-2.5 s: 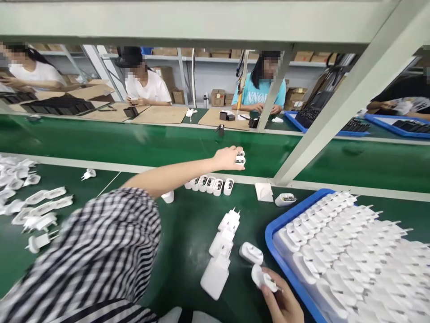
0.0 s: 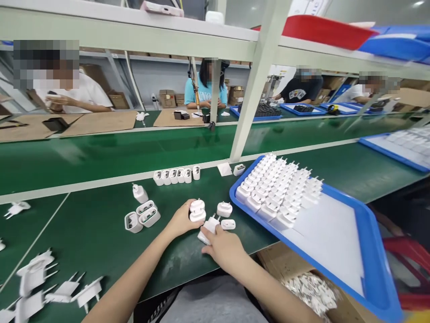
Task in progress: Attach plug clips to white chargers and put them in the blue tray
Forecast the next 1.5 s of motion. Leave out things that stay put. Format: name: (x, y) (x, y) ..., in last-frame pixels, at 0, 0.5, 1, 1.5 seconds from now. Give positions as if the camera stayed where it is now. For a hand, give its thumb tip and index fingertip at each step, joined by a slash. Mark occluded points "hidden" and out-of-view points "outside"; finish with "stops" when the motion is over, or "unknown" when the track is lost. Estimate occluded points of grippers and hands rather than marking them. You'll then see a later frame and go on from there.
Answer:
white charger with plug: (197, 206) (177, 213) (179, 210) (311, 215)
white charger with plug: (198, 215) (180, 223) (181, 220) (311, 235)
white charger with plug: (208, 231) (203, 239) (183, 230) (314, 255)
left hand: (201, 219)/(198, 201) (186, 232)/(177, 208) (189, 240)/(171, 202) (328, 274)/(316, 207)
right hand: (204, 252)/(203, 229) (203, 257)/(204, 229) (183, 239)/(183, 207) (275, 261)/(301, 211)

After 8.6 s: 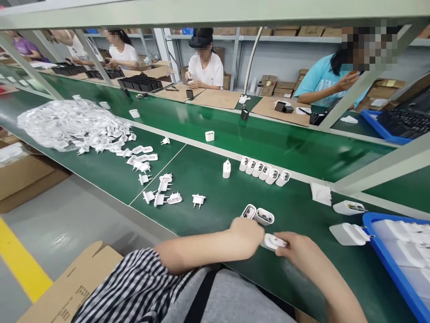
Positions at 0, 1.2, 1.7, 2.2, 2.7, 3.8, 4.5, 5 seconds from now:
white charger body: (271, 244) (328, 250) stops
white charger body: (249, 213) (246, 227) (250, 233) (255, 236) (296, 249) (312, 252) stops
white charger body: (265, 217) (265, 217) (265, 217) (265, 217) (265, 217) (265, 218) (263, 244) (302, 262)
white charger body: (210, 136) (210, 136) (210, 136) (210, 136) (210, 136) (210, 136) (319, 157) (335, 166)
white plug clip: (275, 240) (336, 251) stops
white plug clip: (198, 200) (264, 231) (251, 231) (255, 234) (305, 250) (317, 251) stops
white plug clip: (175, 198) (175, 198) (175, 198) (175, 198) hidden (267, 216) (267, 243) (307, 261)
left hand: (243, 236)/(250, 228) (251, 243)/(249, 221) (251, 237)/(254, 225) (246, 245)/(244, 232) (183, 204)/(188, 196) (267, 223)/(267, 213) (301, 167)/(302, 162) (319, 173)/(323, 166)
right hand: (284, 245)/(276, 243) (266, 235)/(265, 230) (257, 233)/(250, 226) (259, 235)/(252, 236) (296, 253)/(296, 247) (268, 218)/(263, 211) (272, 250)/(266, 245) (310, 268)/(305, 263)

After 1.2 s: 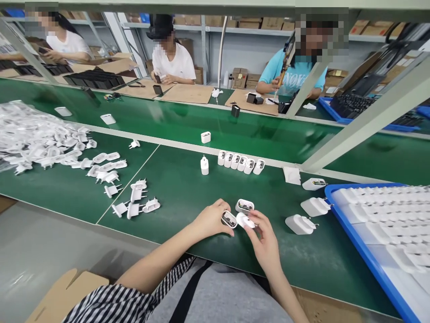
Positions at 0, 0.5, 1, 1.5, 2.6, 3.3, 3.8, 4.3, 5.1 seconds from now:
white charger body: (228, 220) (232, 225) (237, 227) (274, 231) (287, 230) stops
white charger body: (245, 206) (245, 206) (245, 206) (245, 206) (245, 208) (245, 233) (280, 241) stops
white charger body: (206, 137) (206, 137) (206, 137) (206, 137) (206, 137) (281, 144) (296, 151) (229, 221) (231, 222)
white plug clip: (245, 221) (234, 223) (237, 224) (281, 230) (291, 229) stops
white plug clip: (151, 205) (151, 205) (151, 205) hidden (246, 205) (248, 231) (283, 240) stops
white plug clip: (133, 210) (133, 210) (133, 210) (133, 210) (133, 210) (133, 210) (133, 210) (133, 210) (242, 214)
left hand: (234, 234)/(231, 214) (233, 229)/(236, 217) (229, 238)/(227, 225) (160, 210)/(166, 200) (247, 213)/(247, 203) (272, 155)/(273, 150) (287, 158)/(290, 151) (195, 212)/(194, 190) (218, 221)/(228, 230)
right hand: (246, 224)/(245, 219) (238, 224)/(232, 218) (240, 225)/(235, 228) (275, 234)/(275, 228) (248, 207)/(243, 201) (254, 236)/(248, 233) (286, 245)/(283, 241) (252, 248)/(247, 238) (241, 219)/(239, 211)

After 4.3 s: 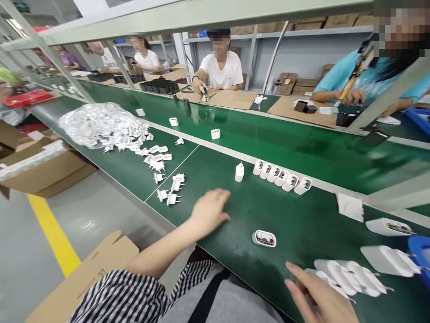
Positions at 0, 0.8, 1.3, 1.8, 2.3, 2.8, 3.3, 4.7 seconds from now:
white charger body: (358, 278) (358, 278) (358, 278) (358, 278) (358, 278) (358, 278) (386, 272) hidden
white charger body: (334, 276) (334, 276) (334, 276) (334, 276) (334, 276) (343, 273) (383, 285) hidden
white charger body: (326, 285) (326, 285) (326, 285) (326, 285) (326, 285) (345, 288) (385, 300) outside
white charger body: (264, 239) (265, 241) (265, 241) (268, 244) (271, 262) (331, 300) (361, 302) outside
white plug clip: (366, 279) (366, 279) (366, 279) (366, 279) (366, 279) (366, 279) (397, 274) hidden
white plug clip: (341, 277) (341, 277) (341, 277) (341, 277) (341, 277) (349, 272) (389, 285) hidden
white plug clip: (332, 285) (332, 285) (332, 285) (332, 285) (332, 285) (348, 286) (386, 298) outside
white plug clip: (173, 198) (273, 234) (265, 238) (267, 241) (265, 257) (319, 290) (349, 294) outside
left hand: (225, 217)/(227, 194) (251, 235)/(261, 248) (263, 243)/(267, 232) (263, 252)/(258, 242) (274, 271)/(281, 251) (326, 311)/(334, 245) (357, 316)/(381, 269) outside
right hand: (290, 281)/(284, 266) (276, 240)/(274, 231) (270, 242)/(263, 233) (272, 248)/(264, 238) (277, 268)/(274, 258) outside outside/(400, 249) unknown

